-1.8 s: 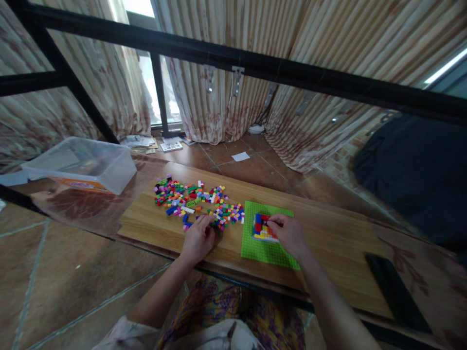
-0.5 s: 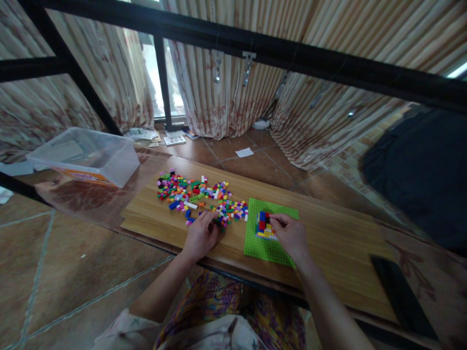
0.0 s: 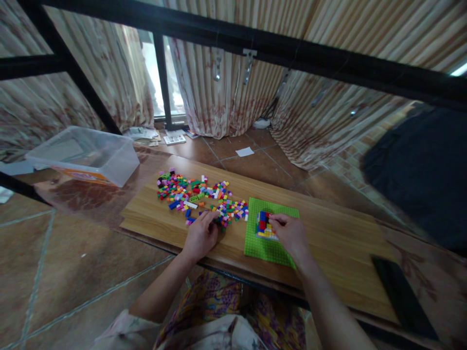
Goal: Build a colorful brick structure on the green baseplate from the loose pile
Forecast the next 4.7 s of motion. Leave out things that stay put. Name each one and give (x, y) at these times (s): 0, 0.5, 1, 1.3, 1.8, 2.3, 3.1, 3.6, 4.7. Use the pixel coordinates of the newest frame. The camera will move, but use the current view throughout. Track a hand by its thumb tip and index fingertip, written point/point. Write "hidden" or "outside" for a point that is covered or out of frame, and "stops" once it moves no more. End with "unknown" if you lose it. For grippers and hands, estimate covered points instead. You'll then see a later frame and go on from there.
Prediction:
long white brick: (191, 205) (191, 205) (211, 221) (225, 232) (250, 252) (244, 249) (232, 235) stops
small purple brick: hidden hidden hidden hidden hidden (247, 258) (262, 258) (277, 250) hidden
left hand: (214, 225)/(222, 215) (212, 224)/(219, 215) (194, 209)/(198, 209) (200, 205)/(201, 207) (253, 247)/(252, 239) (242, 243)/(240, 246) (232, 237)/(229, 235) stops
right hand: (271, 219)/(266, 220) (274, 223)/(271, 222) (299, 255)/(296, 252) (304, 259)/(301, 255) (255, 267)/(251, 254) (251, 256)/(244, 252) (259, 261)/(257, 253) (283, 248)/(277, 243) (275, 221)/(269, 220)

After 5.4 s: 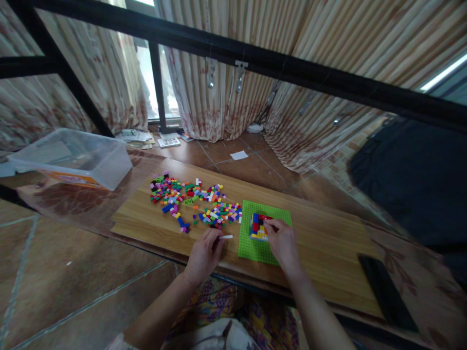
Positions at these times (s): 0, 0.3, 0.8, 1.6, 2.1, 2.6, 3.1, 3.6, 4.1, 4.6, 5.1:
small pale yellow brick: hidden hidden hidden hidden hidden (236, 254) (253, 254) (267, 222) (265, 221) hidden hidden
left hand: (224, 240)/(226, 241) (223, 239)/(225, 240) (220, 239)/(224, 232) (177, 221)/(180, 213) (181, 221)/(182, 218) (233, 259)/(237, 256) (237, 257)/(237, 254) (211, 235)/(214, 232) stops
right hand: (267, 223)/(261, 224) (266, 223)/(261, 224) (250, 243)/(245, 240) (241, 269)/(236, 266) (241, 268)/(236, 266) (236, 257)/(233, 249) (257, 252)/(253, 248) (272, 222)/(268, 219) (268, 220)/(265, 222) (271, 222)/(266, 221) (268, 221)/(263, 223)

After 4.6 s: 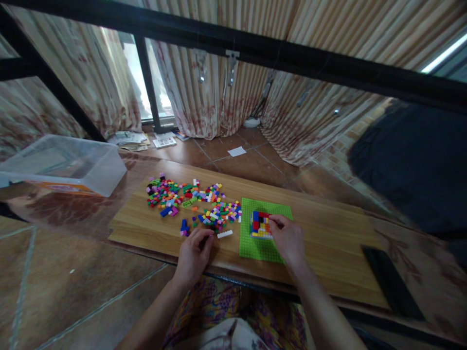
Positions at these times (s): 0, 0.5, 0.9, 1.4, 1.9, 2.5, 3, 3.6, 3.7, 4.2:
small orange brick: (196, 209) (196, 209) (196, 209) (196, 209) hidden hidden hidden (268, 259) (271, 259) (273, 259)
left hand: (213, 238)/(215, 235) (212, 238)/(215, 235) (212, 238)/(216, 235) (198, 232)/(204, 227) (198, 227)/(202, 216) (192, 212)/(196, 210) (204, 214)/(207, 216) (270, 261)/(268, 262) (274, 261)/(271, 264) (278, 261)/(273, 264)
right hand: (272, 220)/(267, 219) (269, 219)/(264, 221) (267, 220)/(263, 221) (273, 237)/(272, 234) (267, 266)/(268, 257) (266, 270)/(266, 262) (271, 262)/(265, 256) (271, 267)/(265, 258) (274, 266)/(267, 259) (276, 267)/(270, 260)

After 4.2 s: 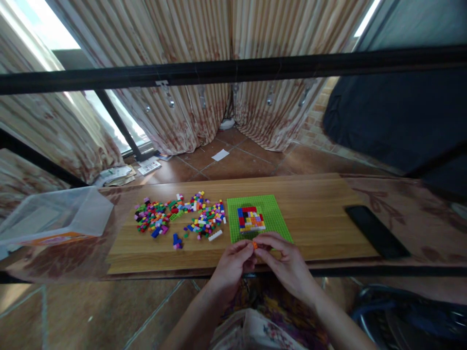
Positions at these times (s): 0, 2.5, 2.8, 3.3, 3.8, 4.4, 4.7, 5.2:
small yellow brick: hidden hidden hidden hidden hidden (244, 234) (254, 236) (262, 214)
left hand: (257, 245)/(258, 250) (232, 251)/(232, 253) (197, 239)/(200, 237) (194, 226)/(200, 221) (195, 222)/(197, 222) (244, 232)/(244, 229) (255, 236)/(255, 228) (237, 240)/(237, 239)

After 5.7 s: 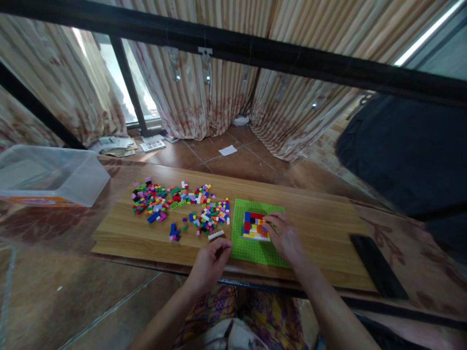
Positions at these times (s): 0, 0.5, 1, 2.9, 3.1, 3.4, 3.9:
right hand: (264, 222)/(260, 222) (270, 218)/(269, 215) (263, 218)/(266, 212) (266, 221)/(269, 217) (265, 220)/(268, 217) (263, 219)/(264, 216) (261, 217)/(263, 214)

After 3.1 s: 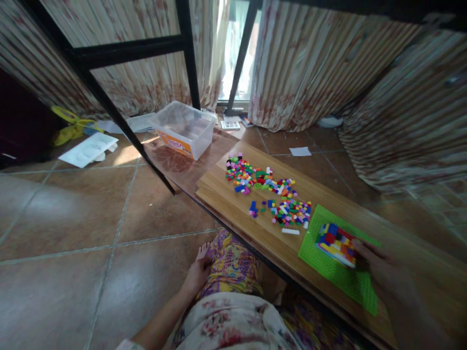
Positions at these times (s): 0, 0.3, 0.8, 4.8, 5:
small yellow brick: hidden hidden hidden (290, 290) (373, 294)
right hand: (351, 243)/(352, 241) (350, 241)/(347, 238) (348, 238)/(345, 235) (292, 290)/(277, 279) (380, 304)/(358, 279)

